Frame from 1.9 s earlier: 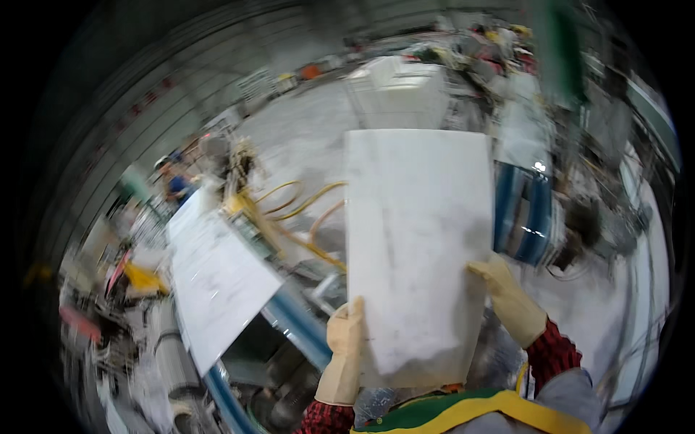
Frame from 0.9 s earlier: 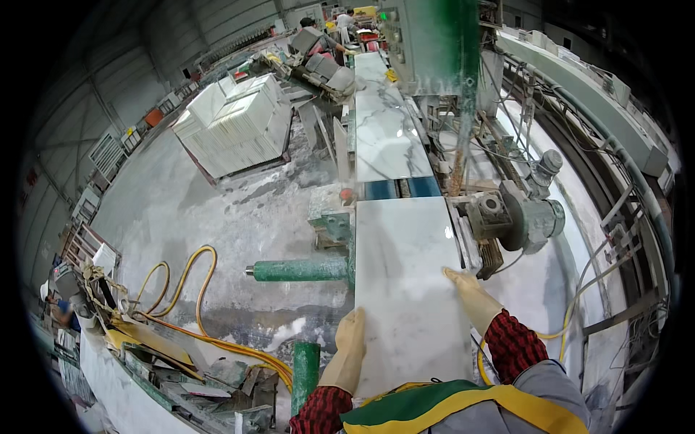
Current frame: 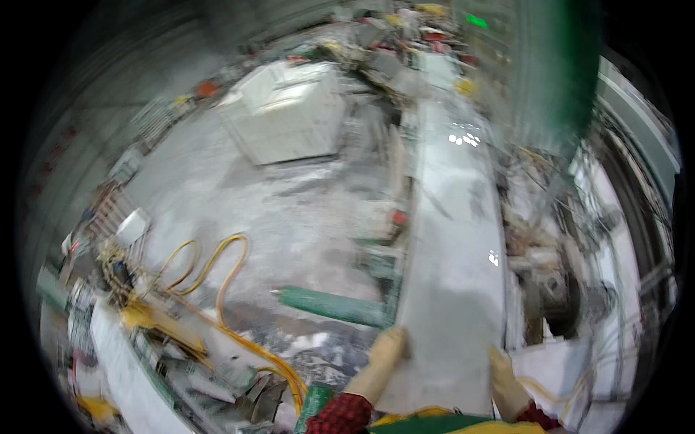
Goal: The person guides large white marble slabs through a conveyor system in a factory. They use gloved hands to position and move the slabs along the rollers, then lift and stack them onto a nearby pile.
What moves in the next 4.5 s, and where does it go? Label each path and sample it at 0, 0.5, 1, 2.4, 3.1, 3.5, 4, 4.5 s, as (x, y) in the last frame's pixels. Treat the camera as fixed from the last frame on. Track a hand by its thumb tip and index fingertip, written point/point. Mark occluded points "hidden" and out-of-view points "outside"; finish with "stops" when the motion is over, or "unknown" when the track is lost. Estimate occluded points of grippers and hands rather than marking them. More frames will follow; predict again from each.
white marble slab: (450, 309) (442, 316) (433, 339) outside stops
left hand: (405, 340)/(403, 341) (415, 353)/(418, 360) (406, 365)/(420, 366) outside outside outside outside outside
right hand: (491, 348)/(483, 345) (483, 317)/(476, 321) (476, 329)/(467, 334) (467, 337)/(452, 342) (360, 423)/(361, 419) outside outside outside

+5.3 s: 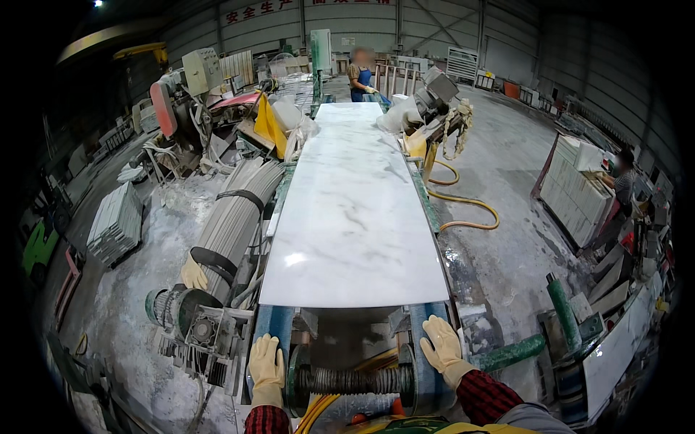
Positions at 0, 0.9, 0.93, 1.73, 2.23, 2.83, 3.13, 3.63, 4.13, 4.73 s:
left hand: (279, 351)/(275, 340) (276, 354)/(275, 344) (276, 354)/(275, 344) (276, 357)/(274, 347) (277, 359)/(274, 349) (275, 363)/(272, 352) (276, 364)/(272, 353) (275, 367)/(271, 356) (270, 342)/(264, 333) (282, 346)/(275, 332)
right hand: (424, 341)/(427, 326) (425, 344)/(428, 329) (425, 344)/(428, 329) (428, 345)/(428, 333) (429, 347)/(429, 335) (431, 349)/(430, 338) (429, 352)/(429, 338) (429, 354)/(429, 342) (425, 336)/(427, 329) (421, 340)/(423, 328)

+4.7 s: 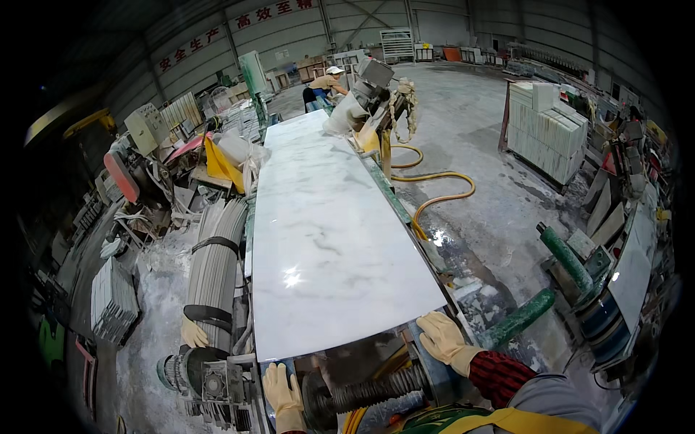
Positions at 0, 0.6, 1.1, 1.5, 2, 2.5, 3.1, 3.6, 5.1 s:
left hand: (293, 378)/(282, 367) (289, 381)/(278, 370) (288, 383)/(277, 372) (292, 383)/(280, 371) (291, 384)/(282, 374) (289, 387)/(282, 376) (291, 387)/(284, 377) (293, 390)/(284, 381) (321, 416)/(306, 404)
right hand: (424, 335)/(422, 323) (423, 339)/(421, 325) (423, 341)/(422, 327) (425, 342)/(424, 328) (426, 342)/(426, 330) (428, 343)/(426, 332) (428, 345)/(427, 333) (430, 347)/(428, 336) (431, 350)/(429, 341)

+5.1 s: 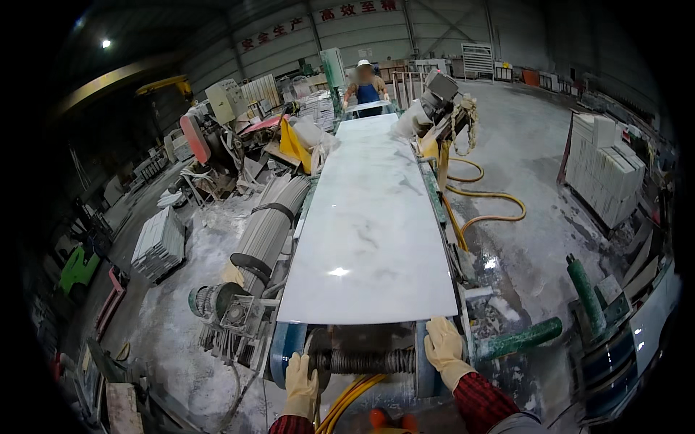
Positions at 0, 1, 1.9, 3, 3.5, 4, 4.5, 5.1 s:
white marble slab: (368, 286) (368, 286) (372, 297) (386, 350) (395, 374) (481, 354) (594, 377) (592, 395)
left hand: (316, 373)/(307, 357) (286, 419)/(294, 411) (271, 429)/(272, 420) (319, 310)/(320, 302) (313, 358)/(299, 352) (384, 338)/(369, 342) (544, 353)/(530, 359) (559, 365)/(543, 369)
right hand: (430, 336)/(431, 327) (389, 360)/(400, 350) (373, 319)/(375, 320) (344, 393)/(347, 389) (366, 405)/(364, 402) (466, 401)/(464, 394) (593, 406)/(598, 393) (580, 433)/(595, 413)

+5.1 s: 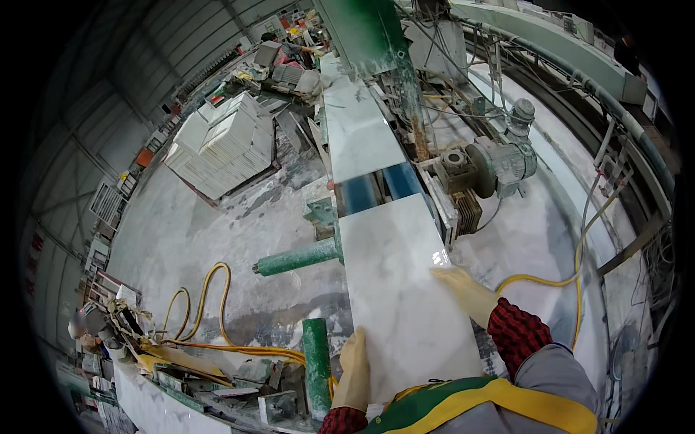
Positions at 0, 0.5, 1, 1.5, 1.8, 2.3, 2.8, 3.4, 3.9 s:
white marble slab: (404, 295) (395, 264) (391, 245) (389, 237) (388, 233) (387, 226) (390, 226) (390, 228) (394, 237)
left hand: (357, 328)/(361, 336) (360, 293)/(362, 296) (358, 279)/(360, 281) (357, 274)/(357, 278) (359, 272)/(358, 276) (358, 269)/(357, 277) (363, 271)/(365, 275) (377, 314)/(386, 315) (382, 290)/(394, 291)
right hand: (455, 290)/(435, 274) (452, 307)/(447, 306) (442, 287)/(443, 291) (443, 283)/(442, 284) (443, 283)/(443, 281) (443, 280)/(442, 278) (451, 280)/(450, 277) (442, 263)/(444, 257) (404, 284)/(392, 267)

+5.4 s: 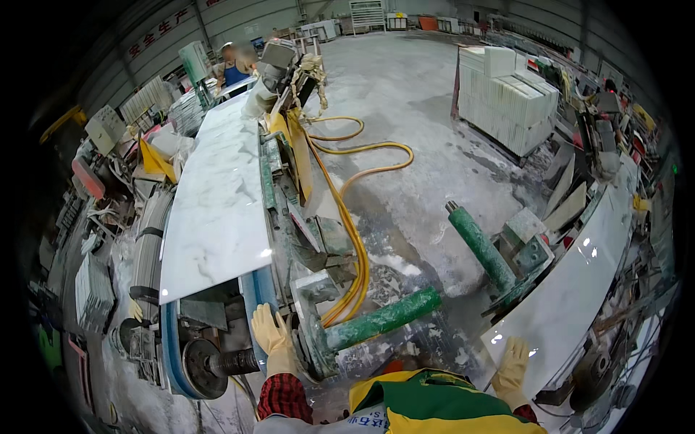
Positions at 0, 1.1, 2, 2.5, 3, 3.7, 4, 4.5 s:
white marble slab: (538, 331) (560, 324) (560, 324) (560, 324) (560, 324) (560, 324) hidden hidden
left hand: (276, 314)/(266, 306) (302, 267)/(294, 258) (278, 323)/(267, 314) (282, 322)/(271, 313) (286, 323)/(275, 318) (236, 383)/(240, 378) (224, 388)/(224, 381) (189, 384)/(189, 379)
right hand: (502, 362)/(513, 337) (486, 337)/(492, 326) (519, 405)/(528, 393) (483, 386)/(486, 374) (443, 393)/(443, 384) (319, 381)/(321, 374) (265, 326)/(265, 320) (280, 282)/(275, 264)

